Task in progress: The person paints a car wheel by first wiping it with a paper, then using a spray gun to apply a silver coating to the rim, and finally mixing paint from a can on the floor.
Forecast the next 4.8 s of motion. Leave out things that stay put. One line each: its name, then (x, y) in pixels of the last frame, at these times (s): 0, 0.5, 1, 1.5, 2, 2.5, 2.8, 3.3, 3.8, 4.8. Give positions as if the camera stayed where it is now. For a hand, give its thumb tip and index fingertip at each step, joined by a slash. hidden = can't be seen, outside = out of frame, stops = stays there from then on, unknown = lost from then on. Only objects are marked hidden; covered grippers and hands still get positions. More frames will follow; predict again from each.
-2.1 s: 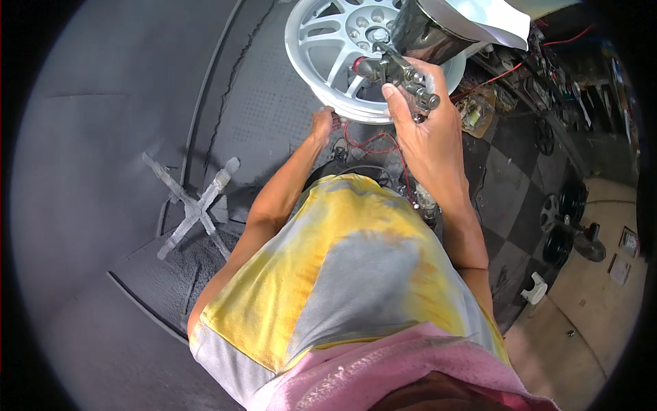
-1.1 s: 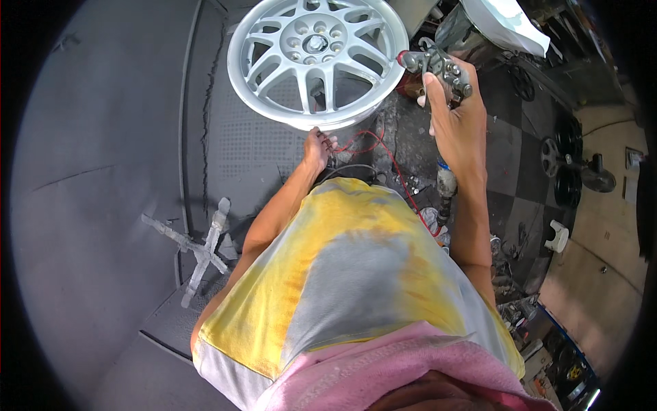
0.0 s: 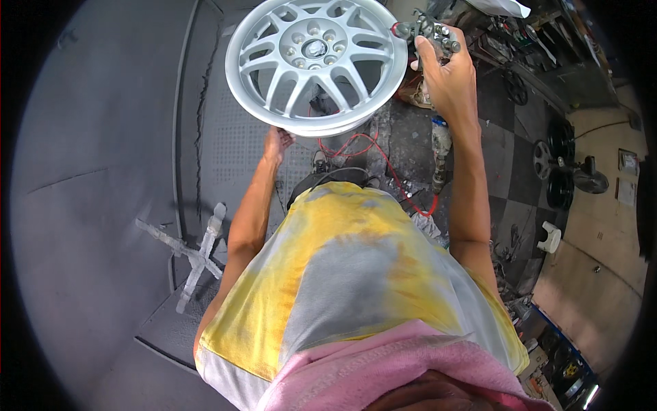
spray gun with paper strainer: (429, 33) (441, 45) (442, 36) (436, 44) (446, 36) (431, 44) (445, 41) (440, 42) (431, 22) (265, 7)
left hand: (276, 119)/(289, 125) (294, 133)/(311, 133) (284, 125)/(298, 125) (265, 114)/(279, 113) (285, 123)/(302, 122) (260, 109)/(277, 107) (265, 112)/(282, 107) (260, 89)/(274, 84) (259, 79)/(274, 76) (304, 139)/(312, 140)
right hand: (420, 40)/(430, 33) (433, 50)/(443, 44) (433, 43)/(445, 37) (428, 52)/(436, 45) (437, 43)/(450, 36) (423, 52)/(431, 46) (437, 50)/(450, 42) (432, 49)/(441, 42) (419, 27)/(432, 20) (263, 20)/(274, 5)

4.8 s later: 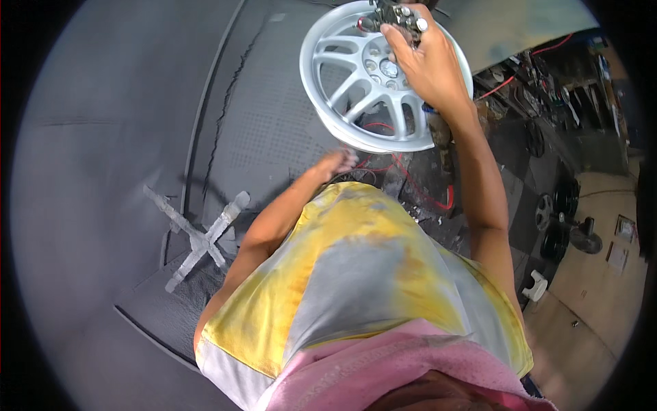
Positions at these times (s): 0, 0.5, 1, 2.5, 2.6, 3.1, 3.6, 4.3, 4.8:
silver alloy car wheel: (383, 75) (390, 76) (409, 76) stops
spray gun with paper strainer: (394, 17) (515, 72) (544, 236) (447, 241) (446, 241) (444, 243) (442, 243) (441, 240) (442, 249)
small orange paint can: hidden hidden hidden (424, 281) (424, 281) (424, 281) (424, 281) (427, 282) (447, 289)
left hand: (345, 147)/(352, 151) (362, 146)/(368, 155) (489, 215)/(484, 214) (448, 243)/(445, 243) (447, 244)/(445, 243) (442, 246)/(440, 243) (439, 247)/(438, 243) (438, 244)/(437, 240) (438, 254)/(437, 250)
right hand: (391, 30)/(400, 18) (509, 52)/(515, 49) (538, 239)/(544, 233) (424, 288)/(422, 291) (426, 289)/(425, 292) (429, 286)/(428, 287) (428, 291)/(427, 292) (428, 277)/(432, 292) (439, 287)/(455, 296)

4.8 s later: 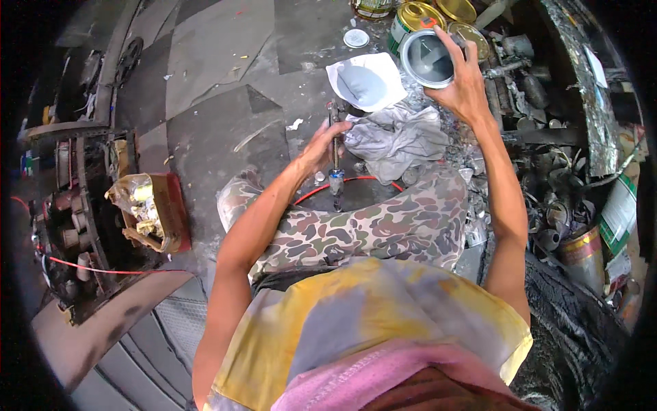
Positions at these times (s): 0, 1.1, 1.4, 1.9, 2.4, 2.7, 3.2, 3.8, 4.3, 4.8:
spray gun with paper strainer: (335, 117) (337, 117) (335, 114) (337, 117) (330, 122) (317, 121) (265, 94) hidden hidden hidden
small orange paint can: (429, 60) (405, 29) (402, 30) (406, 45) (426, 71) (424, 84) (416, 77) (416, 77) hidden hidden
left hand: (348, 124)/(343, 125) (355, 119)/(353, 118) (354, 118)/(351, 115) (354, 120)/(351, 116) (346, 124)/(343, 123) (328, 126)/(330, 126) (276, 94)/(279, 93) unknown
right hand: (432, 85)/(439, 29) (415, 60)/(359, 40) (414, 59)/(359, 40) (416, 62)/(379, 30) (419, 79)/(447, 44) (416, 88)/(444, 68) (433, 120)/(444, 106) unknown

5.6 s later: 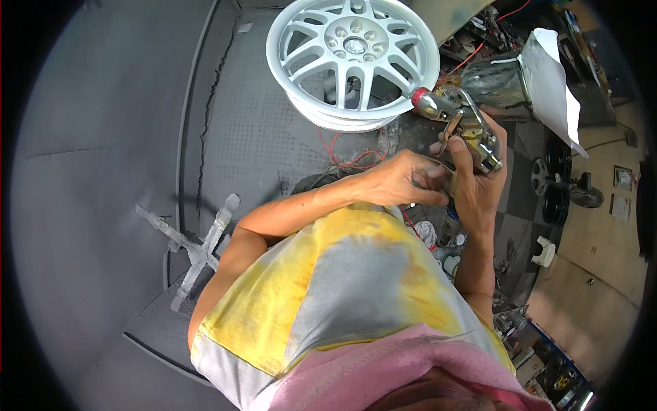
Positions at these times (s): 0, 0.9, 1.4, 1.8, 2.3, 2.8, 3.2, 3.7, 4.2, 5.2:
spray gun with paper strainer: (464, 121) (388, 52) outside outside (336, 18) (327, 3) outside (493, 51) (493, 112) (414, 135)
left hand: (443, 204)/(443, 197) (411, 142)/(398, 140) (251, 68)/(258, 69) (285, 88)/(291, 92) (323, 129)/(330, 136) (305, 114)/(309, 115) (296, 111)/(304, 113) (300, 117)/(306, 119) (304, 119)/(309, 120) (335, 154)/(339, 157)
right hand: (455, 140)/(467, 114) (382, 65)/(386, 45) outside (386, 4)/outside (329, 27)/(332, 19) (324, 12)/(330, 1) outside (483, 36)/(493, 36) (488, 119)/(495, 112) (409, 152)/(415, 122)

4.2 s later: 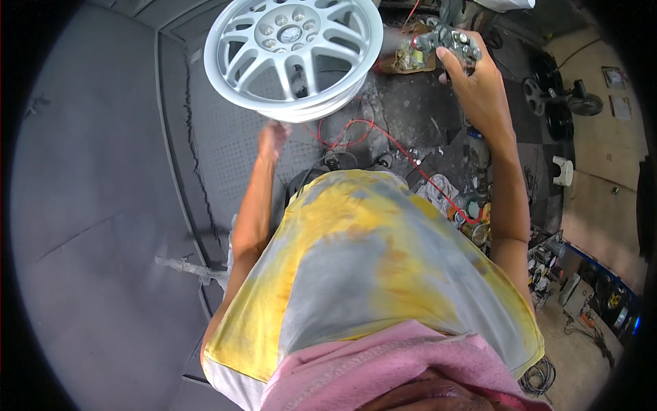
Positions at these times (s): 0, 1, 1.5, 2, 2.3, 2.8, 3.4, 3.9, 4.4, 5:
spray gun with paper strainer: (450, 43) (362, 96) (439, 103) (409, 133) (446, 109) (457, 97) (454, 81) (454, 67) (457, 50) (458, 35)
left hand: (280, 117)/(286, 117) (321, 140)/(327, 141) (319, 122)/(323, 118) (354, 135)/(360, 131) (335, 120)/(346, 120) (325, 113)/(341, 110) (294, 119)/(307, 117) (250, 101)/(258, 100) (272, 114)/(284, 114) (241, 94)/(251, 92)
right hand: (446, 52)/(454, 43) (362, 115)/(359, 83) (437, 117)/(442, 94) (405, 151)/(408, 122) (441, 125)/(446, 103) (457, 106)/(460, 85) (450, 87)/(454, 71) (448, 78)/(452, 62) (450, 62)/(456, 47) (450, 45)/(454, 31)

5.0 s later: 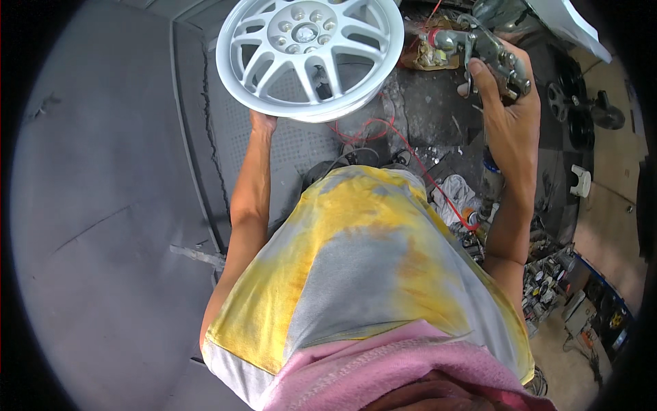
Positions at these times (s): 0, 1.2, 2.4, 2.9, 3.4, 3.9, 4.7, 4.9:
spray gun with paper strainer: (483, 51) (397, 13) (370, 19) (403, 13) (464, 45) (507, 12) outside outside
left hand: (255, 90)/(265, 87) (264, 84)/(274, 78) (296, 127)/(304, 126) (280, 112)/(292, 107) (325, 115)/(336, 107) (332, 111)/(342, 98) (282, 117)/(301, 102) (284, 116)/(300, 100)
right hand: (473, 64)/(478, 46) (386, 26)/(389, 7) (356, 31)/(364, 13) (386, 23)/(398, 7) (463, 57)/(457, 32) (505, 28)/(503, 15) outside outside

